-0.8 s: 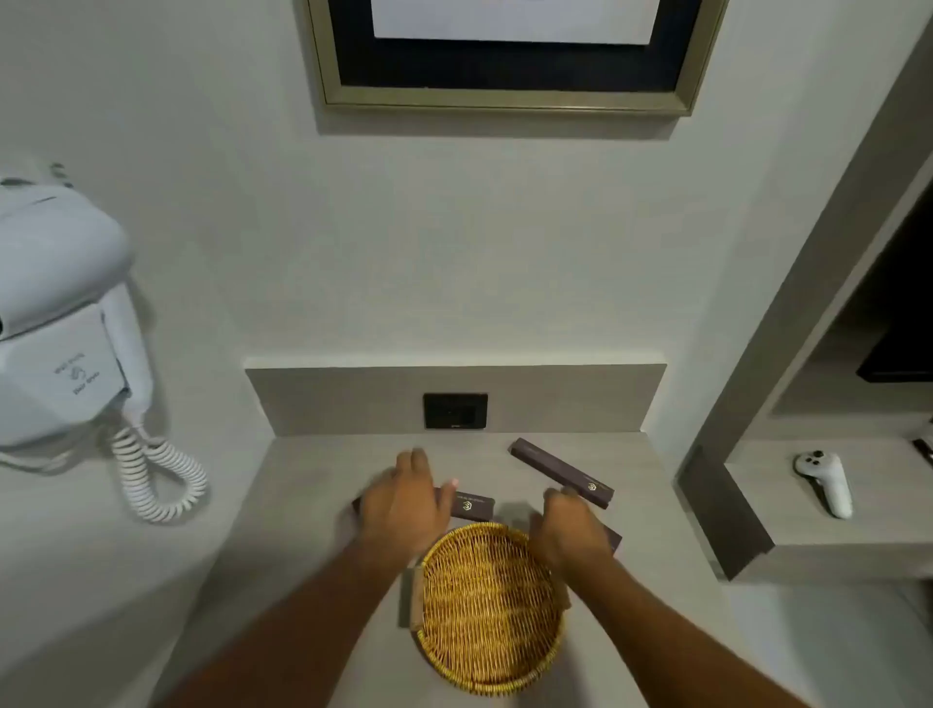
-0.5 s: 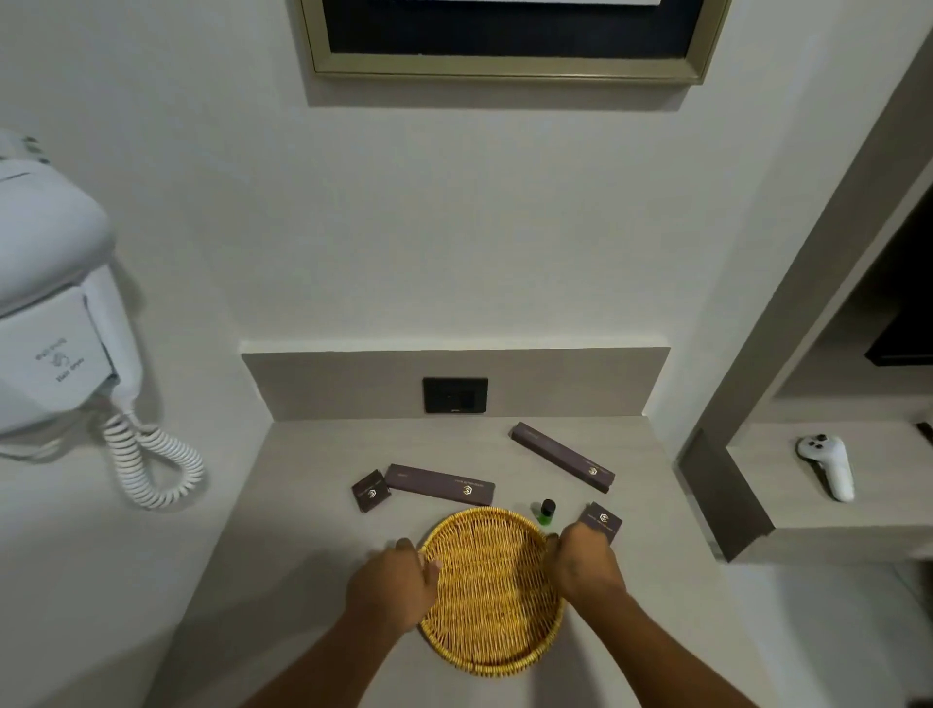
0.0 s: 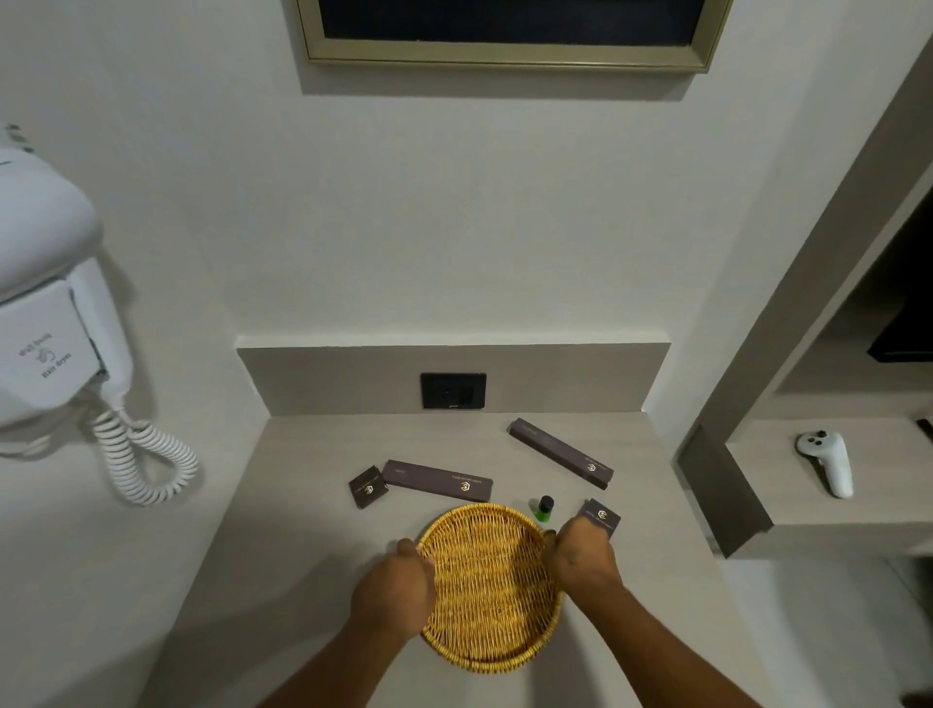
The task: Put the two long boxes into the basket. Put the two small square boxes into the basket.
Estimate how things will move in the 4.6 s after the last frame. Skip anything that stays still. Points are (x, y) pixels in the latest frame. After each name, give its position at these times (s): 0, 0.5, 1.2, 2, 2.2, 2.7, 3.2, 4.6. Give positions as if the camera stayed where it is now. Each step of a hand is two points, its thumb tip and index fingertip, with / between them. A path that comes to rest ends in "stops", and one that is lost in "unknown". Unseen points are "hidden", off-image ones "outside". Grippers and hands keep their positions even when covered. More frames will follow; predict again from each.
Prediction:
long brown box: (437, 480) (442, 469) (450, 466) (459, 503) (460, 551) (448, 565) (447, 567) (449, 556)
long brown box: (560, 453) (556, 443) (542, 437) (521, 510) (517, 543) (518, 556) (519, 558) (523, 563)
left hand: (431, 554)/(411, 560) (418, 471)/(426, 452) (432, 485)/(441, 475) (478, 490)/(461, 481) (474, 540)/(466, 538) (450, 554)/(454, 543) (445, 551)/(450, 541) (372, 513)/(374, 498)
right hand: (545, 536)/(553, 550) (568, 453)/(566, 448) (546, 443)/(551, 437) (506, 496)/(521, 486) (513, 523)/(513, 514) (521, 527)/(517, 519) (519, 530)/(516, 521) (585, 527)/(591, 507)

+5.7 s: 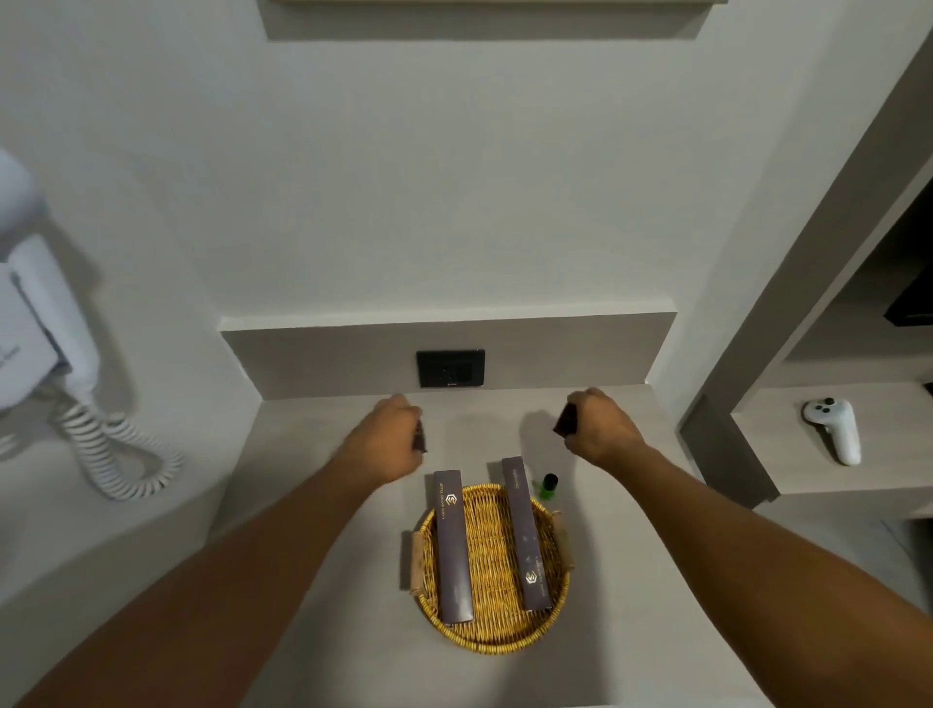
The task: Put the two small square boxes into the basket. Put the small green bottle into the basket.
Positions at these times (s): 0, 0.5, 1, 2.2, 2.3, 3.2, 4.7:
small square brown box: (418, 436) hidden hidden hidden hidden (496, 598) (496, 598)
small square brown box: (567, 420) (483, 510) (476, 522) (482, 533) (480, 533) (490, 534) (490, 534)
small green bottle: (548, 486) (548, 486) (548, 486) (548, 486) (548, 486) (548, 486) (491, 491)
left hand: (428, 461)/(429, 439) (503, 591)/(510, 568) (497, 605)/(506, 573) (503, 605)/(506, 570) (504, 608)/(507, 570) (414, 545)/(389, 512) (418, 550)/(391, 503)
right hand: (563, 439)/(561, 410) (495, 522)/(478, 497) (494, 535)/(470, 508) (493, 546)/(475, 521) (493, 546)/(476, 521) (563, 486)/(558, 461) (498, 495)/(492, 491)

